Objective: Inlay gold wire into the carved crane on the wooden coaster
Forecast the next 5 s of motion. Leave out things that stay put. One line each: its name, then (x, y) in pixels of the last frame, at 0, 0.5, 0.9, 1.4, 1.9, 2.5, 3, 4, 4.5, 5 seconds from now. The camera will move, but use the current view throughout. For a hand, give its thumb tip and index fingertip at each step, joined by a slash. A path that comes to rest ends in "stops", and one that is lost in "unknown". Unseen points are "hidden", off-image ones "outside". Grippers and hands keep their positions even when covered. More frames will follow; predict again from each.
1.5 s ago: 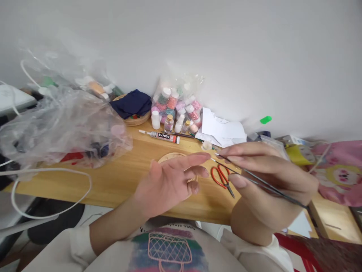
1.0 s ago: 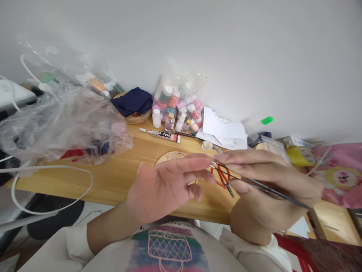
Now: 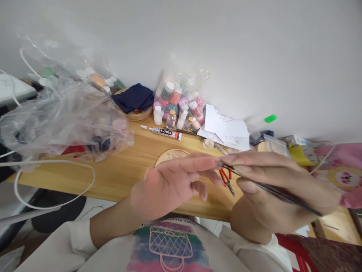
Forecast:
black metal tweezers: (268, 188) (275, 191) (274, 192) (271, 192) (272, 194) (272, 194) (272, 193) (273, 196) (275, 198) (280, 199)
tiny piece of gold wire: (219, 162) (224, 163) (222, 166) (220, 165) (219, 166) (220, 166) (222, 164) (219, 168) (220, 169) (223, 170)
left hand: (148, 169)/(213, 164) (145, 168)/(215, 164) (144, 162)/(213, 163) (147, 162)/(214, 164) (151, 160)/(212, 167) (150, 159)/(213, 168) (156, 160)/(218, 173) (152, 155)/(213, 169) (159, 157)/(214, 168) (159, 155)/(217, 171)
right hand: (234, 178)/(241, 169) (235, 178)/(247, 169) (233, 182)/(245, 169) (231, 183)/(237, 172) (232, 181)/(234, 172) (232, 186)/(242, 172) (229, 180)/(240, 169) (248, 187)/(238, 176) (256, 194)/(233, 177) (245, 188)/(233, 177)

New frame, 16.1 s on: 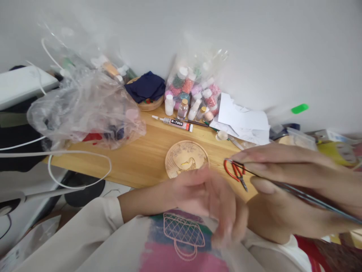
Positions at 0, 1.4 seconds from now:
left hand: (216, 150)/(234, 205) (239, 158)/(254, 161)

